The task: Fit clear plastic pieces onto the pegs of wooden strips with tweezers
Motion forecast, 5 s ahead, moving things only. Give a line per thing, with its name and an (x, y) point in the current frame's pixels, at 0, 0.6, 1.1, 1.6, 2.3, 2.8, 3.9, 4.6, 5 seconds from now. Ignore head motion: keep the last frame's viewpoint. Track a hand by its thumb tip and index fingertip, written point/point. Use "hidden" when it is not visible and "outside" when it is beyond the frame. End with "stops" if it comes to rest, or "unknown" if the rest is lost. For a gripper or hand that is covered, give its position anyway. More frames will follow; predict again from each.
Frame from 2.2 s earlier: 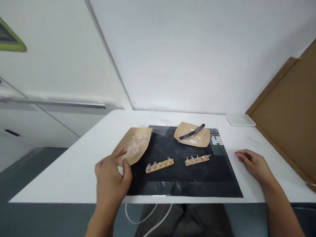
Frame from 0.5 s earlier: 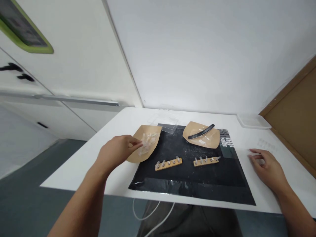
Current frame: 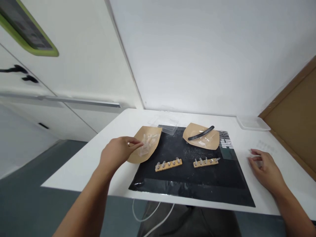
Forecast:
clear plastic nail tip: hidden hidden hidden (142, 143) (188, 189) (201, 212) (209, 136) (206, 140) (206, 140)
left hand: (143, 143)/(138, 146) (142, 145)/(137, 141) (143, 144)/(139, 146) (144, 142)/(136, 146) (188, 184)/(182, 184) (204, 210)/(198, 200) (195, 133)/(194, 132) (195, 141)/(196, 138) (194, 140)/(196, 139)
right hand: (249, 158)/(252, 150) (250, 157)/(268, 147) (250, 158)/(267, 147) (249, 159)/(266, 148) (202, 212)/(206, 192) (207, 219)/(204, 219) (209, 137)/(210, 138) (207, 140)/(210, 143) (207, 141)/(209, 143)

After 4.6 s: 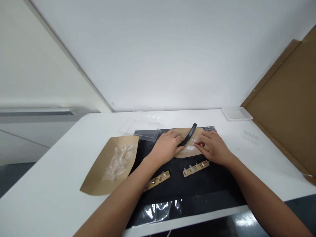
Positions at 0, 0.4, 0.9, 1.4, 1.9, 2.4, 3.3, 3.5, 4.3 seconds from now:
black curved nail file: (188, 137) (190, 139) (188, 144) (192, 142) (191, 143) (189, 143) (186, 143) stops
clear plastic nail tip: (195, 144) (195, 144) (197, 142) (196, 139) (195, 141) (194, 138) (187, 143) (190, 139) (188, 142)
left hand: (182, 146)/(183, 142) (181, 145)/(183, 142) (184, 142)/(186, 146) (190, 146)/(189, 143) (190, 146)/(192, 148) (187, 146)/(191, 145) (185, 145)/(189, 144) stops
right hand: (196, 144)/(199, 147) (196, 145)/(198, 146) (199, 143)/(201, 146) (199, 140)/(197, 139) (198, 140)/(200, 147) (196, 138)/(198, 146) (191, 138)/(194, 147) stops

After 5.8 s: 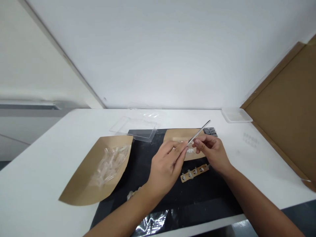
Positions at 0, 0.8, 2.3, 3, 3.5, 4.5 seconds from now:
black curved nail file: (192, 140) (191, 145) (184, 144) stops
clear plastic nail tip: (193, 141) (194, 143) (187, 144) (188, 142) (186, 144) (186, 144)

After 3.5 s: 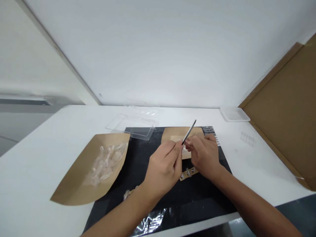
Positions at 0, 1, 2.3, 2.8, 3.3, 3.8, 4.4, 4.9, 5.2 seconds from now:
clear plastic nail tip: (185, 142) (185, 142) (190, 143) (191, 145) (203, 137) (216, 136) (204, 153) (200, 160) (200, 161)
left hand: (182, 149)/(187, 144) (181, 149)/(187, 144) (182, 149)/(189, 142) (178, 146)/(177, 140) (179, 144)/(177, 140) (181, 143)/(188, 137) (197, 160)/(208, 148) (198, 164)/(207, 160) (197, 164)/(203, 163)
right hand: (194, 138)/(190, 145) (193, 137)/(190, 145) (197, 142)/(193, 146) (199, 146)/(196, 150) (209, 138)/(209, 140) (220, 136)/(218, 138) (207, 153)/(205, 157) (200, 158)/(202, 163) (199, 160)/(201, 164)

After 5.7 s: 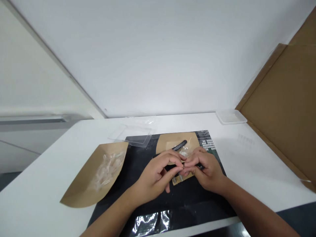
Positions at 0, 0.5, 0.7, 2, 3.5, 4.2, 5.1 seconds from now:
left hand: (179, 169)/(184, 168) (176, 165)/(180, 163) (174, 159)/(180, 158) (168, 155)/(178, 149) (182, 164)/(175, 155) stops
right hand: (186, 165)/(186, 169) (189, 161)/(191, 166) (188, 162)/(188, 168) (185, 161)/(185, 164) (176, 175)/(183, 163) (182, 163)/(182, 166) (187, 165)/(184, 164)

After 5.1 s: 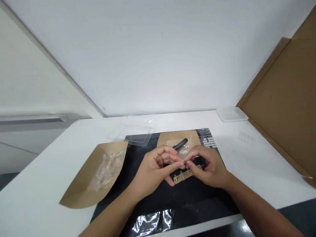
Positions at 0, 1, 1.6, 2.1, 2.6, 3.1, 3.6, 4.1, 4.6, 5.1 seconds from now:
clear plastic nail tip: (185, 161) (187, 158) (180, 157) (182, 157) (177, 161) (140, 194) (145, 190) (146, 192) (138, 195) (136, 194)
left hand: (183, 162)/(177, 155) (184, 163)/(179, 157) (181, 156)/(176, 153) (181, 156)/(177, 154) (141, 159)/(158, 153) (132, 198)/(133, 191) (136, 195)/(135, 190) (136, 195)/(136, 190) (134, 198)/(135, 192) (134, 198)/(135, 193)
right hand: (189, 163)/(186, 163) (190, 157)/(188, 157) (181, 165)/(181, 147) (183, 160)/(180, 155) (179, 165)/(178, 158) (141, 199)/(142, 189) (146, 196)/(146, 185) (146, 198)/(146, 187) (137, 203)/(142, 188) (135, 198)/(139, 189)

